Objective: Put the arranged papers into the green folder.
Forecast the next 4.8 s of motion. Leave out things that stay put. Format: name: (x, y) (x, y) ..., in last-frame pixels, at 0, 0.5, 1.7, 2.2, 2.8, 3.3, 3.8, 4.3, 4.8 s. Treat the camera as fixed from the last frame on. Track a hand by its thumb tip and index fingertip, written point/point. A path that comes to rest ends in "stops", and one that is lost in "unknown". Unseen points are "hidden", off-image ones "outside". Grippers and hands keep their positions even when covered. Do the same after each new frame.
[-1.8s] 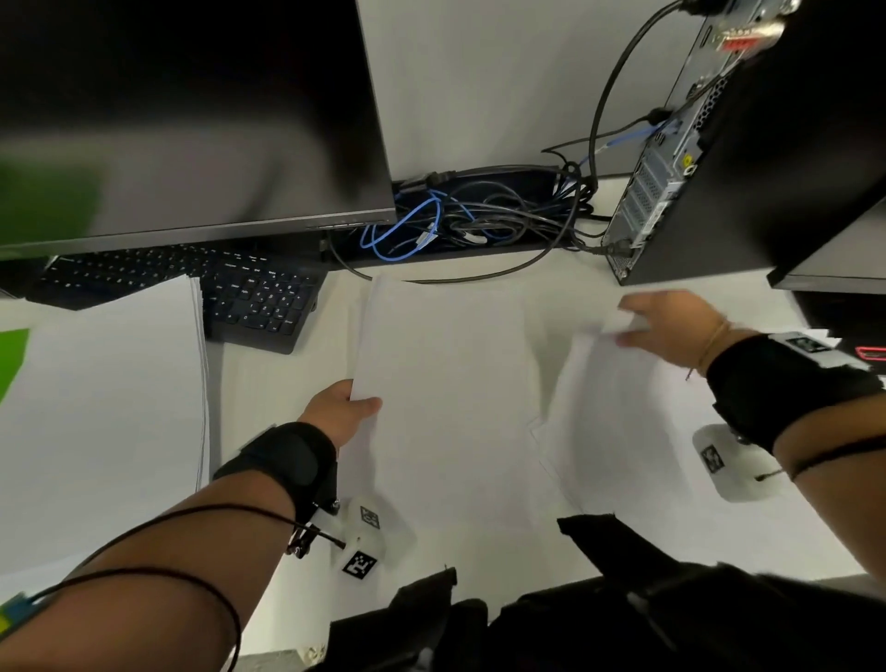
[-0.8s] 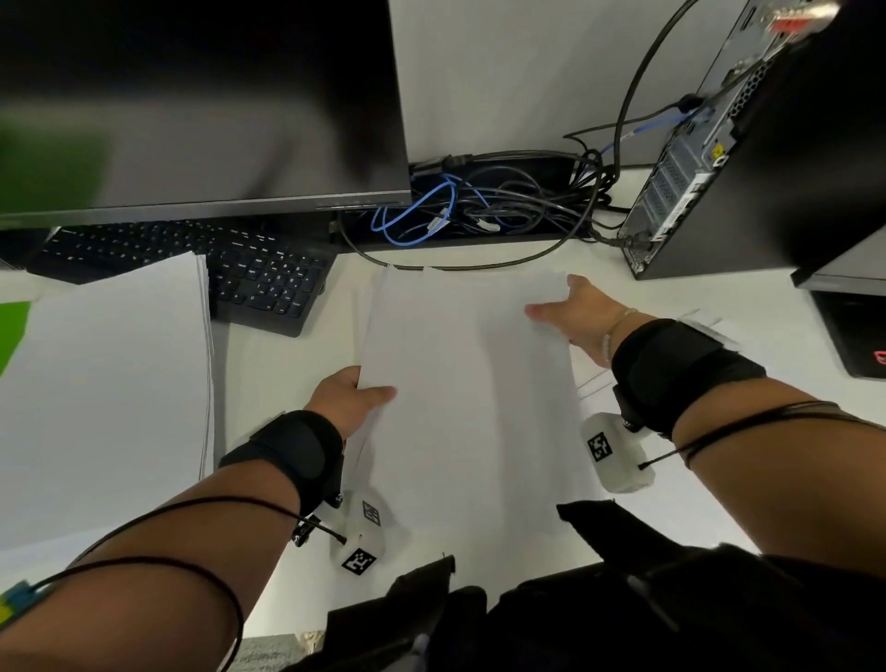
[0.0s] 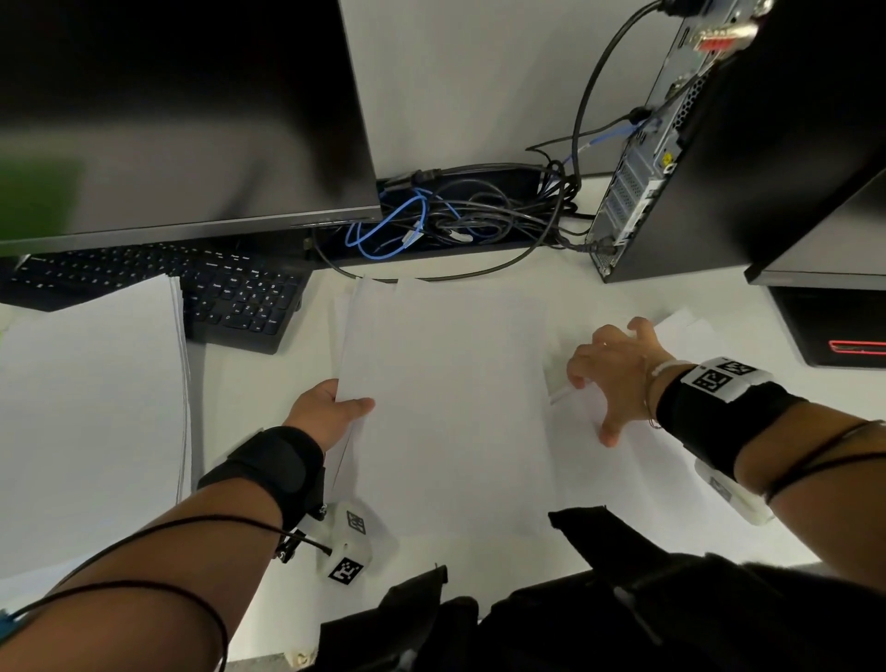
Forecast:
stack of white paper: (443, 406) (444, 407) (434, 436) (445, 399) (418, 229) (404, 285) (111, 349) (107, 425) (76, 438)
loose white paper sheets: (658, 450) (657, 452) (460, 374) hidden hidden hidden hidden hidden hidden
left hand: (371, 397)/(363, 387) (371, 399)/(362, 388) (352, 382)/(360, 392) (370, 362)/(371, 378) (344, 283)/(334, 240) (360, 345)/(342, 319) (25, 340)/(20, 333) (22, 410)/outside (2, 418)/outside
right hand: (596, 449)/(576, 390) (594, 443)/(575, 387) (525, 326)/(547, 318) (528, 344)/(531, 350) (508, 216)/(514, 187) (465, 271)/(498, 230) (179, 299)/(194, 270) (164, 377)/(221, 354) (101, 398)/(138, 393)

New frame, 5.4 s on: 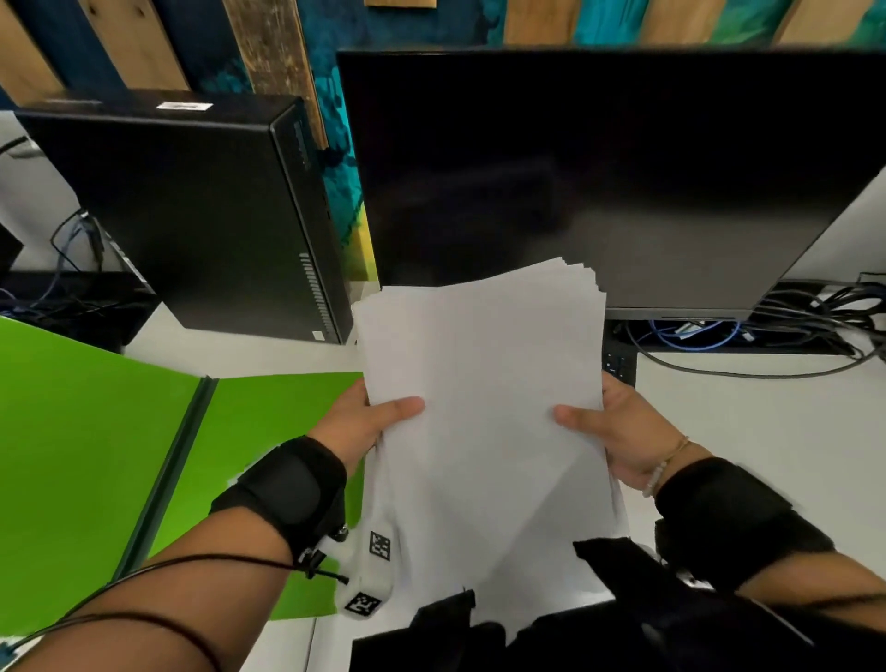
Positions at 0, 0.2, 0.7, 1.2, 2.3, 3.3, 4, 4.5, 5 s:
stack of white paper: (487, 430) (527, 358) (609, 398) (596, 399) (582, 441) (587, 427) (580, 423) (583, 433) (573, 433)
left hand: (429, 408)/(417, 379) (461, 366)/(442, 322) (535, 395)/(506, 339) (525, 423)/(506, 383) (508, 440)/(471, 400) (455, 349)/(456, 341) (481, 388)/(454, 342) (499, 443)/(467, 389) (487, 434)/(469, 388)
right hand: (552, 418)/(543, 375) (600, 361)/(607, 322) (719, 330)/(829, 193) (593, 315)/(576, 313) (668, 440)/(674, 402) (744, 355)/(727, 358) (709, 334)/(704, 354) (717, 362)/(737, 365) (583, 374)/(575, 388)

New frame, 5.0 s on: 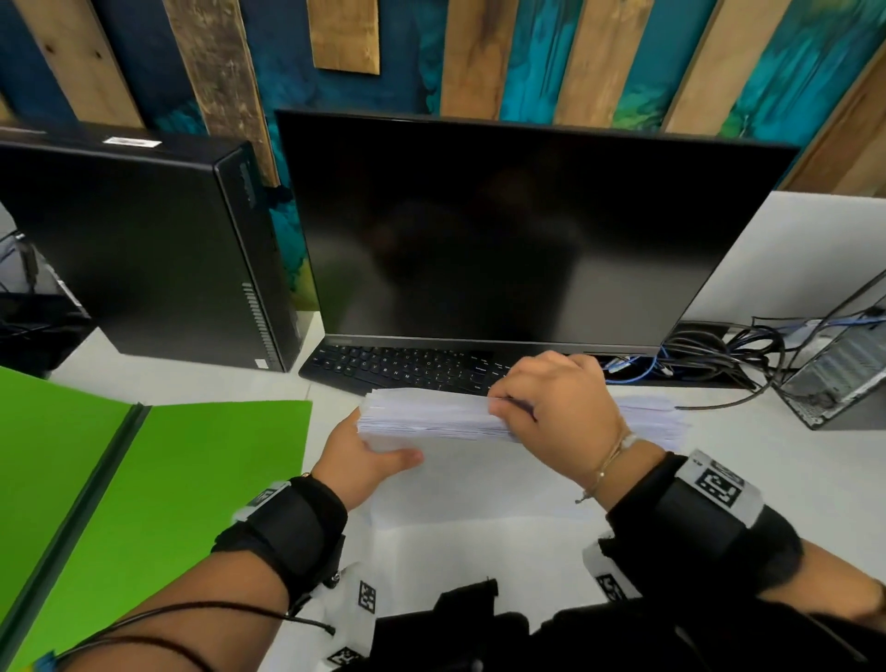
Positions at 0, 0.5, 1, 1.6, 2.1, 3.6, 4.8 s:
stack of white paper: (491, 457) (507, 461) (519, 451) (492, 447) (472, 456) (486, 416) (510, 356)
single white paper sheet: hidden (514, 341) (558, 225) (474, 372) hidden hidden hidden
left hand: (417, 460)/(403, 415) (420, 457)/(405, 413) (420, 452)/(410, 411) (423, 439)/(408, 403) (421, 439)/(407, 405) (434, 403)/(421, 349) (391, 371)/(383, 335)
right hand: (493, 400)/(490, 414) (549, 280)/(538, 277) (597, 99)/(574, 101) (484, 359)/(483, 373) (471, 403)/(455, 378) (557, 362)/(607, 310) (643, 333)/(644, 297)

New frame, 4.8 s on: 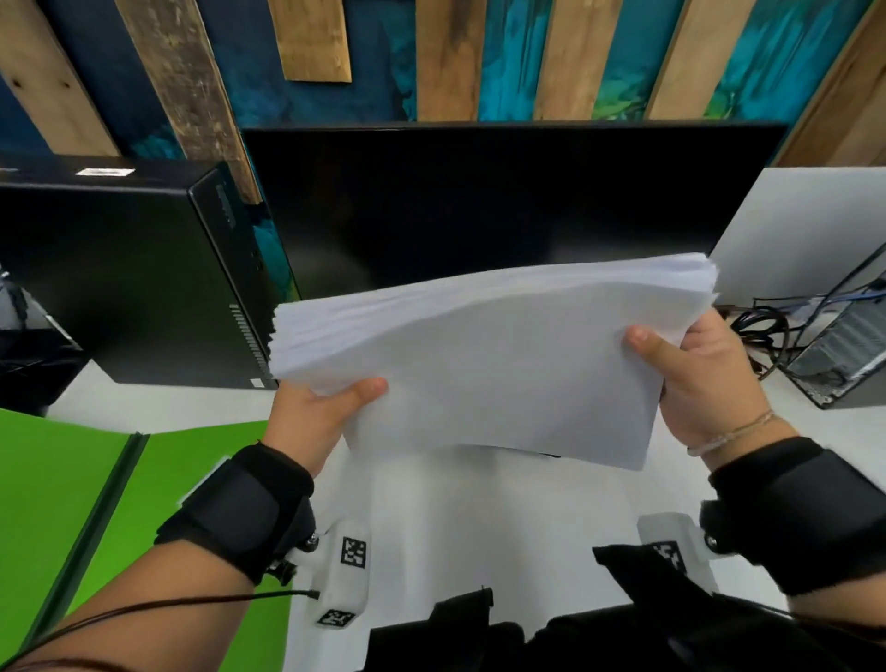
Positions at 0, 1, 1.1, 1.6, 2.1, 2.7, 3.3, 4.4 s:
stack of white paper: (498, 363) (491, 450) (490, 451) (483, 446) (496, 458) (478, 450) (495, 375) (489, 405)
left hand: (380, 387)/(369, 351) (365, 373)/(353, 385) (361, 380)/(350, 381) (402, 457)/(381, 405) (420, 451)/(398, 407) (429, 441)/(420, 402) (410, 389)/(388, 340) (443, 419)/(418, 363)
right hand: (632, 332)/(632, 293) (625, 382)/(617, 399) (622, 391)/(611, 388) (623, 369)/(611, 385) (631, 378)/(628, 399) (476, 460)/(468, 374) (560, 363)/(563, 321) (543, 406)/(573, 354)

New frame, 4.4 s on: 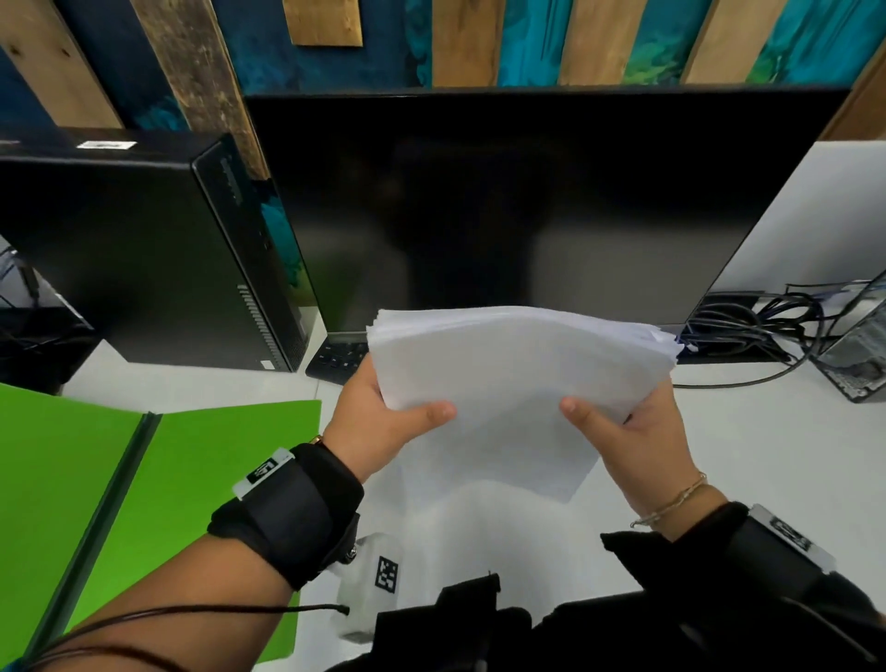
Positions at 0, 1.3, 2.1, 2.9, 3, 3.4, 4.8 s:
stack of white paper: (505, 395) (624, 337) (716, 377) (526, 470) (518, 480) (517, 437) (485, 550)
green folder: hidden (138, 543) (374, 578) (376, 592) stops
left hand: (457, 409)/(431, 349) (323, 525)/(312, 477) (479, 620)/(460, 514) (438, 480)/(417, 430) (443, 509)/(428, 468) (437, 463)/(420, 409) (381, 551)/(381, 530)
right hand: (564, 398)/(596, 342) (683, 367)/(712, 337) (813, 408)/(823, 367) (593, 496)/(619, 461) (562, 524)/(575, 484) (571, 483)/(578, 425) (540, 527)/(546, 494)

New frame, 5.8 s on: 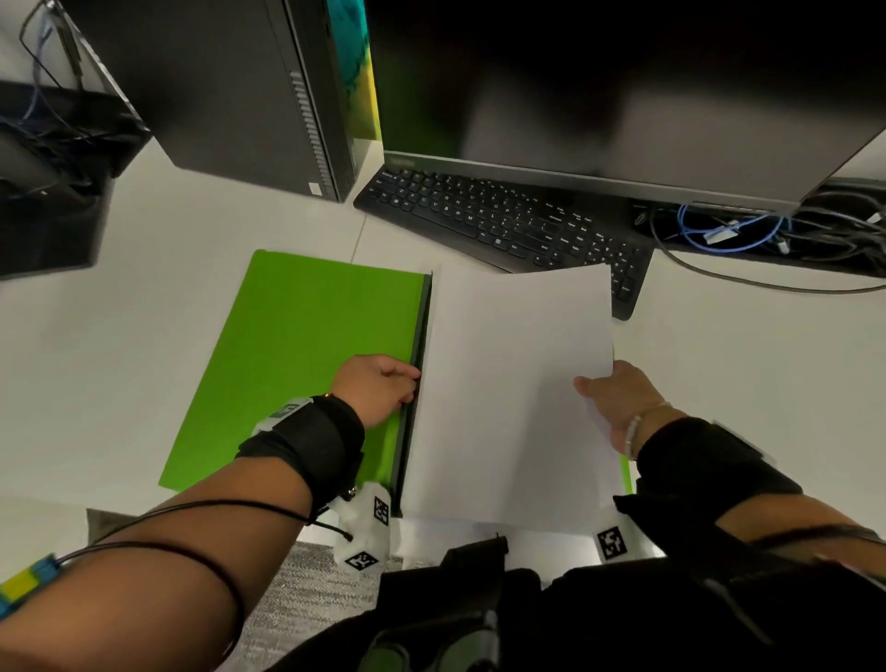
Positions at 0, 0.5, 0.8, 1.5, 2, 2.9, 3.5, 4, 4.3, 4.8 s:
stack of white paper: (512, 399) (510, 399) (516, 397) (608, 171) (583, 288) (560, 289) (622, 226) (582, 313) (568, 313) (570, 276)
left hand: (408, 381)/(419, 375) (402, 436)/(410, 395) (410, 483)/(413, 410) (481, 274)/(486, 233) (504, 295)/(459, 222) (489, 338)/(477, 287) (463, 252)/(432, 194) (475, 306)/(468, 258) (470, 310)/(468, 264) (445, 316)/(445, 286)
right hand: (565, 379)/(586, 375) (584, 382)/(609, 371) (565, 389)/(572, 381) (691, 270)/(702, 206) (675, 289)/(714, 232) (568, 203)/(595, 163) (768, 225)/(819, 172) (691, 323)/(710, 279) (598, 287)/(656, 123) (622, 229)/(628, 201)

